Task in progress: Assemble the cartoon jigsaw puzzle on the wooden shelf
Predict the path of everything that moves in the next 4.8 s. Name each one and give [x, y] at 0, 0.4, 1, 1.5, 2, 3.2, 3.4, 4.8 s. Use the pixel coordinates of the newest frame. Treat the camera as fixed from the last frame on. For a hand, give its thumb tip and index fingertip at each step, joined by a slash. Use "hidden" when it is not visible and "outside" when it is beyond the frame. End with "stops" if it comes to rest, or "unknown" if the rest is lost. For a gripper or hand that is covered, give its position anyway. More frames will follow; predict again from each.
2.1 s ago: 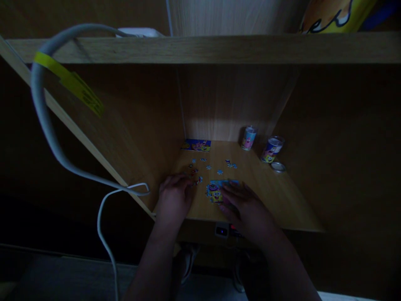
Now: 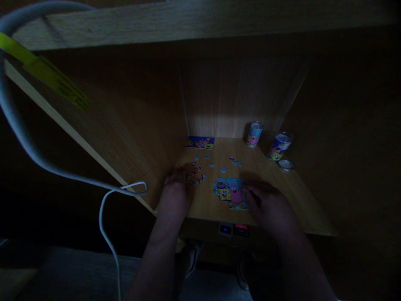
light blue jigsaw piece: [224, 171] [224, 171] [224, 171] [224, 171] [224, 171] [223, 170] [216, 175] [220, 180]
left hand: [179, 189]/[188, 169] [185, 187]/[191, 173] [181, 180]/[184, 182] [177, 202]/[191, 200] [203, 192]/[213, 189] [222, 183]/[227, 171] [216, 177]/[217, 181] [217, 180]/[222, 182]
right hand: [245, 191]/[240, 190] [245, 191]/[240, 189] [246, 190]/[241, 190] [247, 189]/[241, 189] [246, 188]/[247, 193] stops

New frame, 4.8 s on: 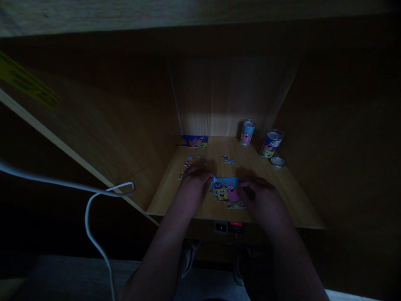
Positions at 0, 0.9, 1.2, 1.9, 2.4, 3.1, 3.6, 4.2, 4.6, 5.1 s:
blue patterned jigsaw piece: [205, 164] [205, 164] [205, 164] [205, 164] [205, 164] [203, 166] [204, 172] [205, 181] [207, 184] [209, 184]
left hand: [211, 180]/[216, 181] [208, 184]/[215, 186] [202, 182]/[212, 178] [174, 186]/[185, 174] [170, 187]/[177, 170] [199, 180]/[206, 171] [199, 185]/[204, 186] [202, 185]/[204, 185] [203, 187]/[203, 185] [206, 187]/[207, 184]

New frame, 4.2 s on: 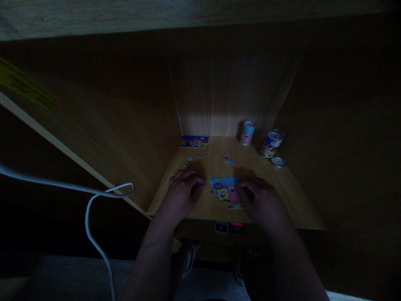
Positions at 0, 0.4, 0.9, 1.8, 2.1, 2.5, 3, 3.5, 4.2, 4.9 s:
blue flower-patterned jigsaw piece: [202, 174] [202, 174] [202, 174] [202, 174] [202, 174] [192, 183] [196, 188] stops
left hand: [202, 186]/[204, 186] [203, 187]/[203, 185] [206, 188]/[207, 185] [189, 179]/[199, 170] [180, 178]/[184, 174] [190, 185]/[192, 179] [189, 182]/[191, 184] [196, 190]/[190, 189] [188, 182]/[198, 180] [188, 181]/[196, 178]

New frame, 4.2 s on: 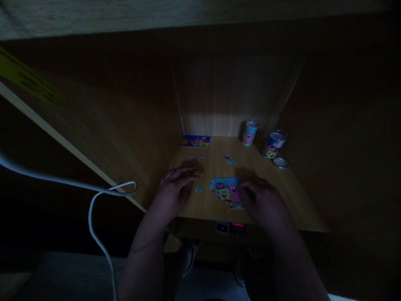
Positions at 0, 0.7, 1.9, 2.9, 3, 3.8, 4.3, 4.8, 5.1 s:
blue flower-patterned jigsaw piece: [199, 189] [199, 189] [199, 190] hidden hidden [201, 178] [202, 179] [206, 177] [206, 176]
left hand: [189, 182]/[199, 179] [189, 181]/[198, 177] [194, 190]/[202, 188] [200, 181]/[202, 181] [202, 180]/[203, 180] [187, 174]/[192, 159] [200, 172]/[203, 161] [204, 181]/[209, 178] [195, 175]/[202, 173]

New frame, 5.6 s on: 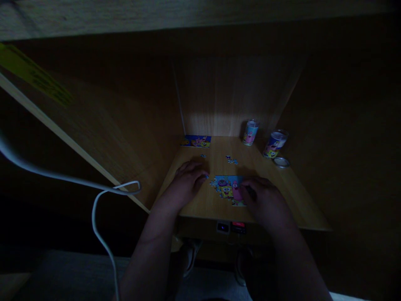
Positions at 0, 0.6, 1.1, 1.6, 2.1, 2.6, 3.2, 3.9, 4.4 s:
blue flower-patterned jigsaw piece: [207, 176] [209, 181] [210, 181] [209, 183] [210, 184] [210, 185] [210, 183] stops
left hand: [203, 179]/[208, 176] [204, 179]/[208, 182] [206, 181]/[210, 184] [206, 181]/[210, 184] [206, 183]/[211, 186] [210, 186]/[211, 191] [208, 185]/[208, 182] [204, 181]/[212, 188] [201, 179]/[211, 180]

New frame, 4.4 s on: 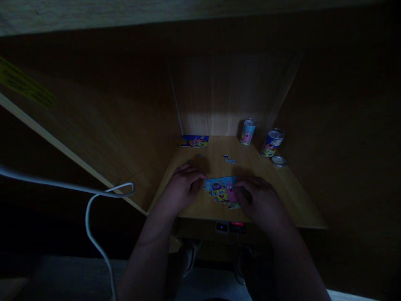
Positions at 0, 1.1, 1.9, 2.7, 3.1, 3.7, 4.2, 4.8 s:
light blue jigsaw piece: hidden hidden [195, 177] [200, 178] [203, 180] stops
left hand: [199, 179]/[208, 181] [198, 177]/[205, 173] [193, 179]/[198, 176] [197, 180]/[198, 178] [200, 182]/[202, 180] [203, 182]/[208, 184] stops

